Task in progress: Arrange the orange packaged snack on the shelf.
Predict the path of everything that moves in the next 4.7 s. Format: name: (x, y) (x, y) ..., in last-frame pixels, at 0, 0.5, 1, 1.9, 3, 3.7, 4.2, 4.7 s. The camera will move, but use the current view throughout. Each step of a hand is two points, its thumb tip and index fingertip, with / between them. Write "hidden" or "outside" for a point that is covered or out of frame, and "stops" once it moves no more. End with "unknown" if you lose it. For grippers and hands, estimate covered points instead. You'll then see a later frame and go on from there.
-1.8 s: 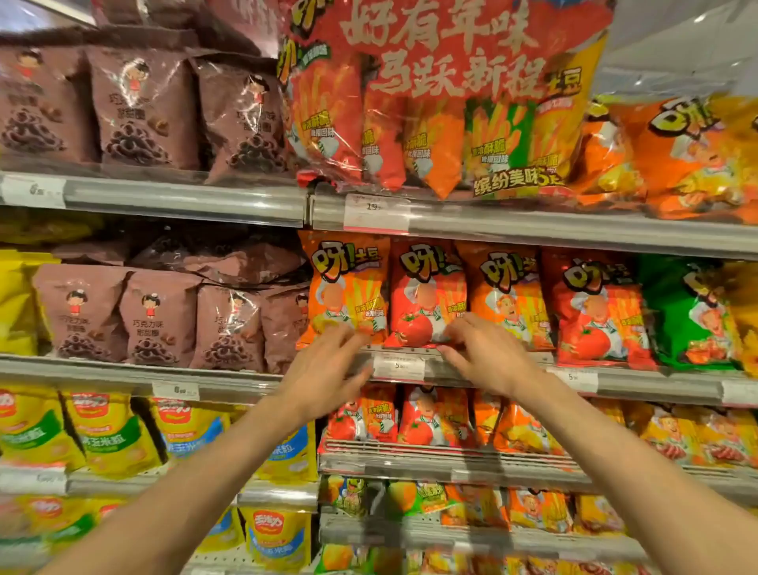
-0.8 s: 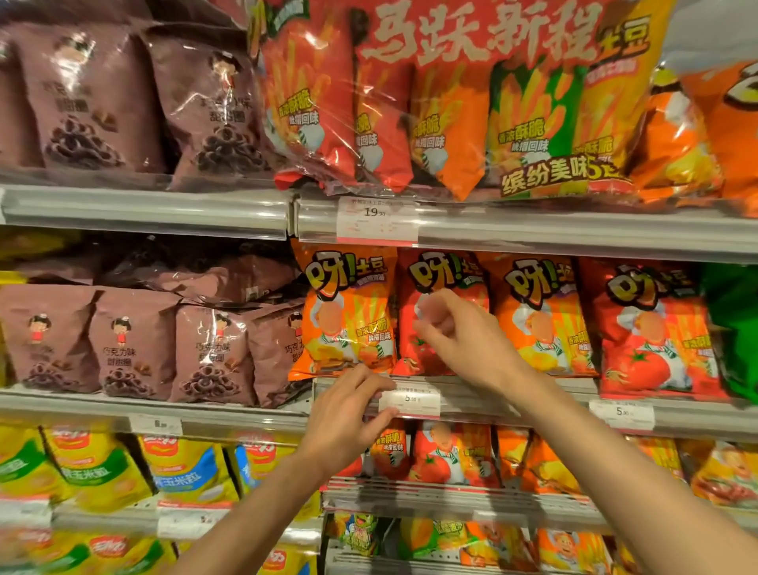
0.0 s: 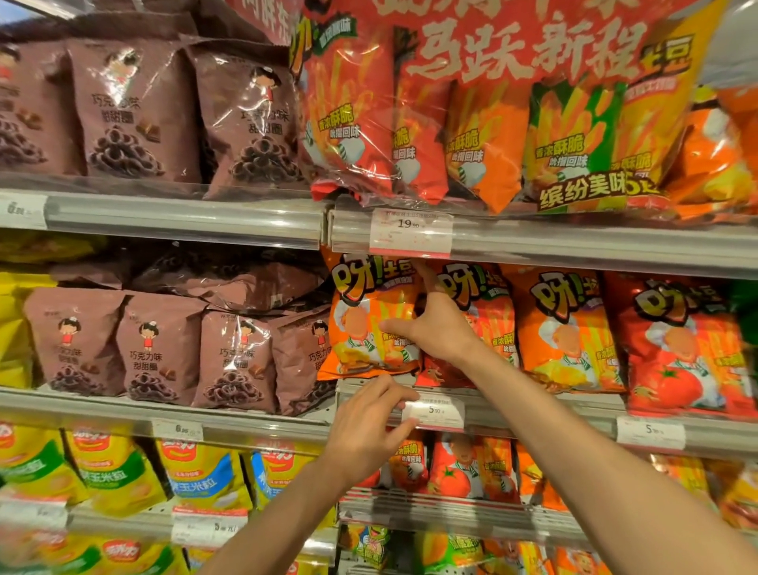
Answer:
left hand: (419, 417)/(418, 396) (420, 417)/(417, 396) (430, 420)/(424, 395) (430, 421)/(424, 397) (450, 471)/(435, 429) (641, 465)/(609, 425) (630, 443)/(622, 418) (631, 441)/(624, 417)
right hand: (380, 324)/(401, 315) (382, 322)/(401, 281) (496, 336)/(521, 309) (460, 324)/(489, 320) (553, 510)/(580, 463) outside (709, 457)/(699, 429) (616, 338)/(621, 301)

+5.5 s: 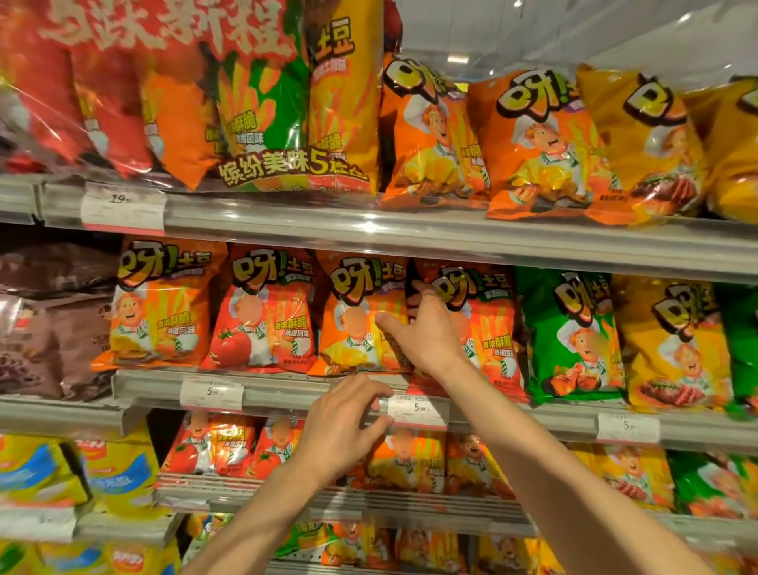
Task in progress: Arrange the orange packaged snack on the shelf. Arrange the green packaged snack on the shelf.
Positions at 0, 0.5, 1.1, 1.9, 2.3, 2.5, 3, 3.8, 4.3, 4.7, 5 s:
red tomato snack bag: (480, 322) (462, 328) (465, 327) stops
left hand: (392, 420)/(389, 397) (407, 426)/(402, 399) (410, 421)/(402, 398) (415, 489)/(408, 445) (502, 518)/(481, 477) (579, 500)/(556, 465) (615, 438)/(605, 413) (621, 436)/(612, 412) (619, 437)/(609, 414) (619, 439)/(610, 416) (633, 440)/(620, 414)
right hand: (377, 311)/(415, 284) (467, 327)/(494, 325) (469, 331)/(499, 321) (501, 523)/(521, 468) (660, 558)/(660, 525) (731, 524)/(724, 495) (680, 436)/(676, 424) (597, 327)/(599, 310) (583, 326)/(598, 310) (649, 333)/(647, 301) (743, 347)/(740, 324)

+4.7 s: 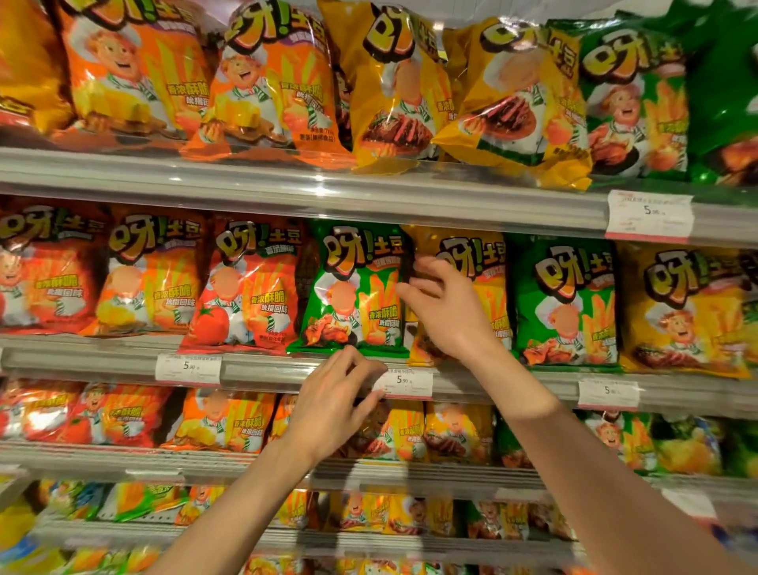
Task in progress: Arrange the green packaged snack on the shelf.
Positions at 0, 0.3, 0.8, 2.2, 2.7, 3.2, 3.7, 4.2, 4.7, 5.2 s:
yellow potato snack bag: (474, 279) (474, 279) (458, 297) (459, 289) stops
left hand: (382, 392)/(380, 371) (396, 393)/(390, 368) (397, 394)/(389, 370) (387, 433)/(384, 390) (445, 497)/(418, 455) (597, 465)/(568, 423) (585, 405)/(579, 380) (590, 402)/(580, 378) (591, 402)/(581, 378) (604, 411)/(596, 379)
right hand: (397, 285)/(416, 254) (497, 298)/(510, 277) (464, 282)/(492, 271) (459, 452)/(489, 408) (573, 515)/(594, 478) (717, 482)/(718, 448) (639, 404)/(636, 381) (608, 320)/(620, 261) (583, 313)/(609, 252) (677, 346)/(665, 316)

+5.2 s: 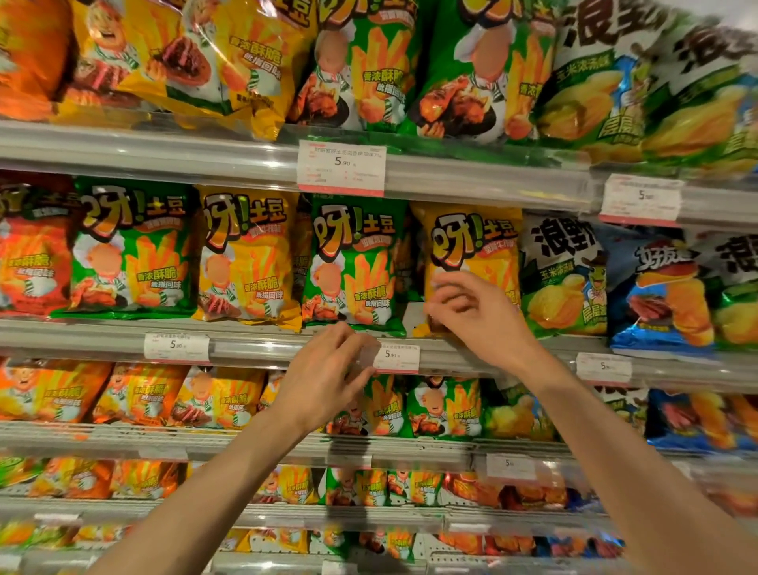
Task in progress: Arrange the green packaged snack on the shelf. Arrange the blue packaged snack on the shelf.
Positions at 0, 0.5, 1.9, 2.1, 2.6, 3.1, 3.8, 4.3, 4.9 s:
yellow potato snack bag: (471, 261) (468, 273) (452, 271) stops
left hand: (372, 373)/(369, 343) (384, 370)/(378, 343) (373, 372)/(369, 341) (371, 369)/(366, 340) (414, 393)/(393, 356) (597, 435)/(569, 394) (586, 379)/(580, 353) stops
right hand: (426, 306)/(428, 278) (479, 301)/(504, 224) (444, 364)/(495, 327) (445, 366)/(496, 326) (505, 410)/(510, 358) (704, 441)/(691, 414) (684, 375)/(679, 363) (575, 290)/(584, 233) (567, 291)/(590, 235)

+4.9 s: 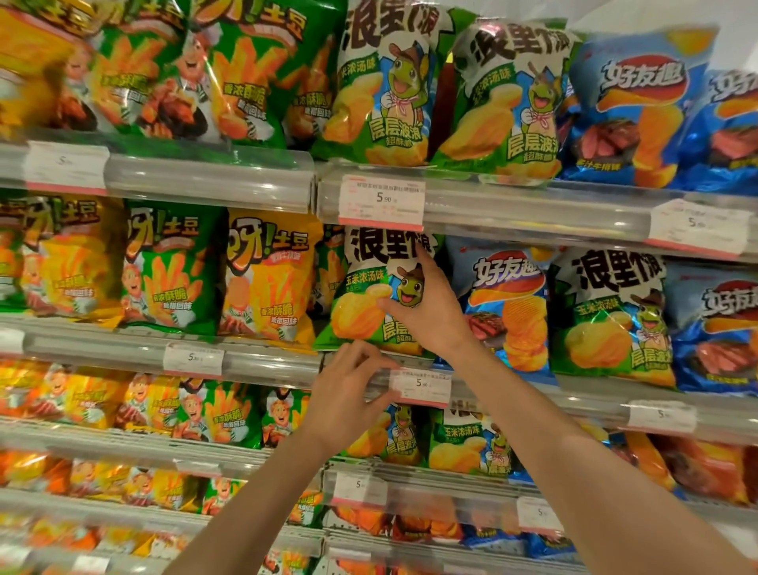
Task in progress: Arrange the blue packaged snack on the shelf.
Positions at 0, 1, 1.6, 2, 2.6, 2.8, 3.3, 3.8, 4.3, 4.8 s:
blue ridged chip bag: (506, 308) (494, 305) (489, 300) stops
left hand: (398, 393)/(394, 364) (415, 396)/(410, 361) (415, 399)/(410, 359) (414, 399)/(410, 359) (422, 444)/(413, 402) (419, 466)/(406, 423) (578, 481)/(557, 443) (656, 421)/(637, 392) (648, 423)/(635, 394) (655, 424)/(634, 394)
right hand: (378, 300)/(416, 244) (494, 336)/(522, 267) (489, 344)/(529, 268) (489, 343)/(544, 282) (501, 472)/(534, 423) (530, 504)/(562, 461) (724, 513)/(723, 482) (742, 425)/(741, 411) (701, 405)/(698, 405) (698, 356)/(696, 327)

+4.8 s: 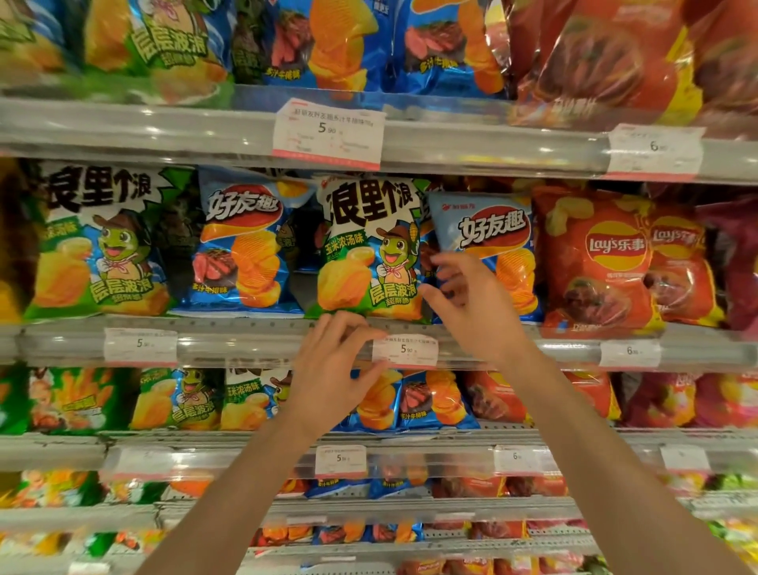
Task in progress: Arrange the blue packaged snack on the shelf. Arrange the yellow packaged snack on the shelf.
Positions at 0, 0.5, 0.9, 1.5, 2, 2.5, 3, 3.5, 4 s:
blue ridged chip bag: (491, 247) (491, 247) (491, 247) (491, 247) (478, 259) stops
left hand: (386, 361)/(377, 332) (385, 361)/(377, 334) (384, 361)/(378, 334) (389, 364)/(384, 335) (396, 363)/(384, 333) (395, 364)/(385, 333) (398, 361)/(384, 333) (396, 369)/(386, 338) (296, 440)/(290, 393)
right hand: (422, 287)/(432, 257) (374, 278)/(404, 203) (381, 283)/(414, 207) (471, 272)/(483, 241) (469, 297)/(499, 230) (461, 302)/(522, 226) (461, 302)/(519, 228) (485, 352)/(521, 304) (432, 475)/(466, 431)

